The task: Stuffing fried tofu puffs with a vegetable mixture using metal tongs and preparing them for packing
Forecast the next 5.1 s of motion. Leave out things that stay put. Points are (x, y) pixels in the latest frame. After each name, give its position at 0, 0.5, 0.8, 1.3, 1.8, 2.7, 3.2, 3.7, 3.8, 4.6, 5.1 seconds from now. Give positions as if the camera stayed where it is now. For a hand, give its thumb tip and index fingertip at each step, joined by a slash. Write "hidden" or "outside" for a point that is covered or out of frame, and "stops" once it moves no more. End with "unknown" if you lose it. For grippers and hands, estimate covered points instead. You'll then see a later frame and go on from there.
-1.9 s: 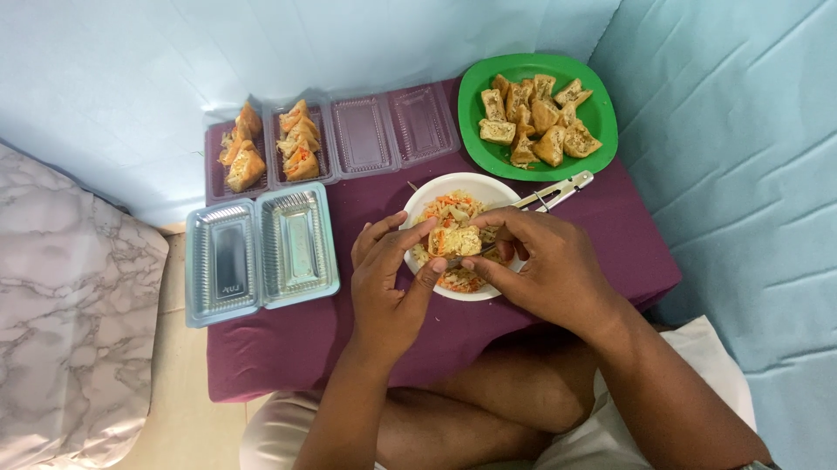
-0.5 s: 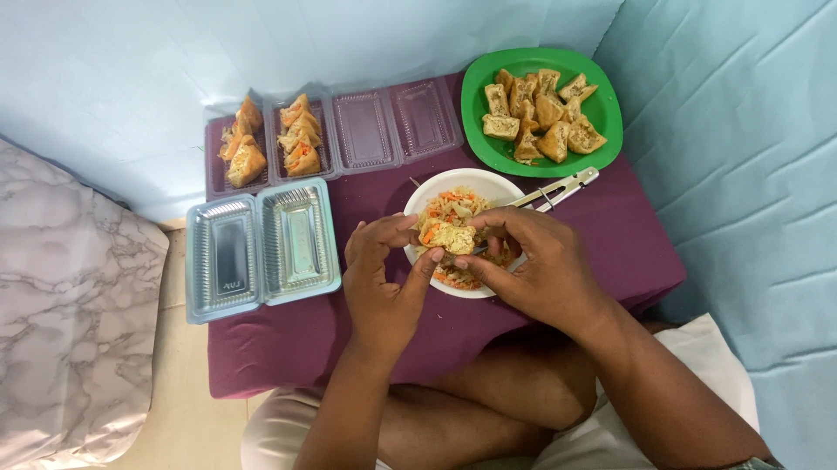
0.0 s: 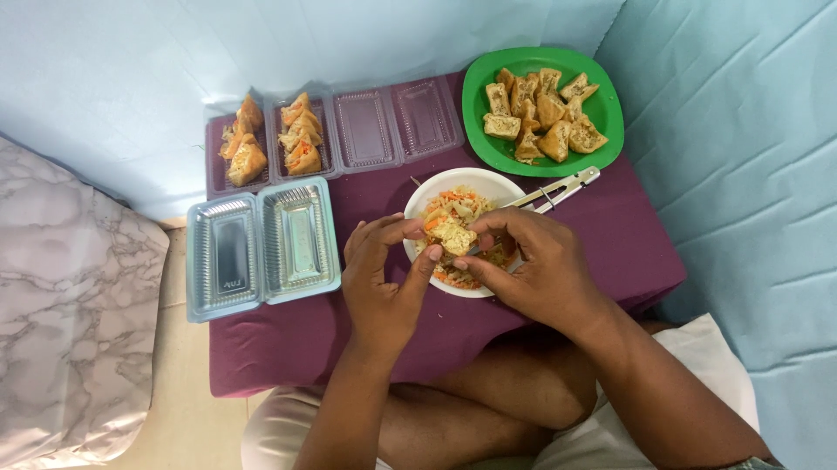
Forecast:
left hand: (440, 247)/(420, 222) (457, 256)/(427, 211) (458, 259)/(428, 211) (454, 258)/(432, 234) (454, 254)/(430, 245) (456, 256)/(428, 249) (457, 258)/(428, 248) (454, 254)/(427, 246) (456, 255)/(427, 246) (448, 257)/(419, 235) (442, 252)/(410, 236)
right hand: (462, 257)/(474, 229) (468, 248)/(470, 235) (466, 249)/(468, 236) (468, 247)/(471, 240) (465, 250)/(470, 242) (471, 245)/(472, 243) (473, 240)/(474, 247) (474, 244)/(471, 242) (473, 242)/(468, 241) (481, 228)/(476, 224) (472, 244)/(474, 232)

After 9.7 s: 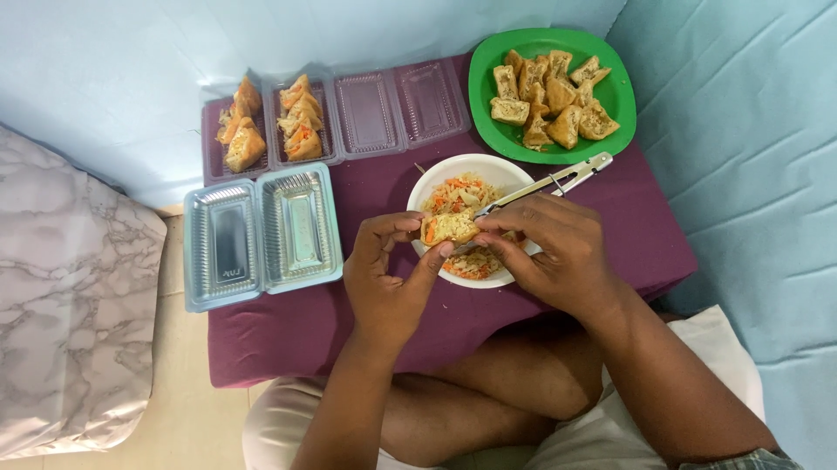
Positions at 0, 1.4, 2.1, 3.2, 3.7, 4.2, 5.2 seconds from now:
left hand: (450, 242)/(414, 226) (446, 245)/(422, 225) (451, 246)/(424, 226) (449, 244)/(417, 230) (451, 246)/(419, 231) (453, 248)/(422, 230) (461, 248)/(410, 207)
right hand: (484, 230)/(482, 226) (489, 232)/(485, 238) (494, 228)/(480, 241) (479, 230)/(483, 231) (484, 226)/(483, 231) (468, 243)/(469, 209) (476, 233)/(473, 217)

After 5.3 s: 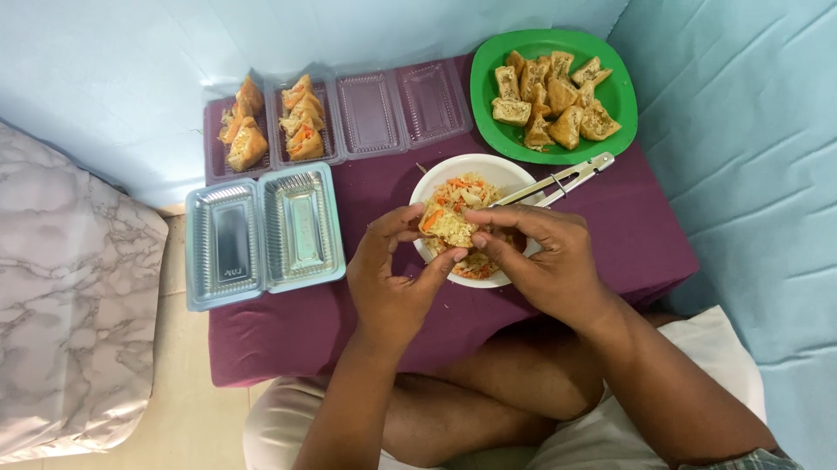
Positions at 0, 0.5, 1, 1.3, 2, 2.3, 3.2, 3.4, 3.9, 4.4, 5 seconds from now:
left hand: (463, 250)/(416, 208) (460, 251)/(416, 213) (463, 252)/(419, 211) (463, 253)/(420, 214) (466, 258)/(424, 216) (464, 256)/(422, 210) (470, 261)/(432, 199) (466, 256)/(430, 200) (459, 256)/(439, 218) stops
right hand: (475, 236)/(470, 218) (480, 234)/(479, 220) (477, 237)/(479, 225) (477, 230)/(481, 225) (482, 227)/(483, 238) (486, 223)/(482, 221) (473, 240)/(469, 230) (476, 237)/(472, 229) (480, 226)/(478, 211) (481, 228)/(484, 217) (484, 226)/(483, 216)

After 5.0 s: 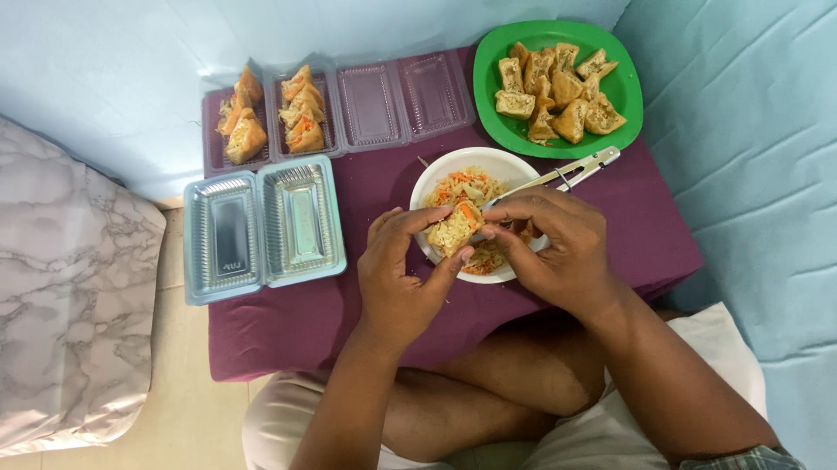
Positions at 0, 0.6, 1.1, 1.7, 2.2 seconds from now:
right hand: (488, 221)/(486, 211) (491, 218)/(473, 194) (487, 224)/(473, 203) stops

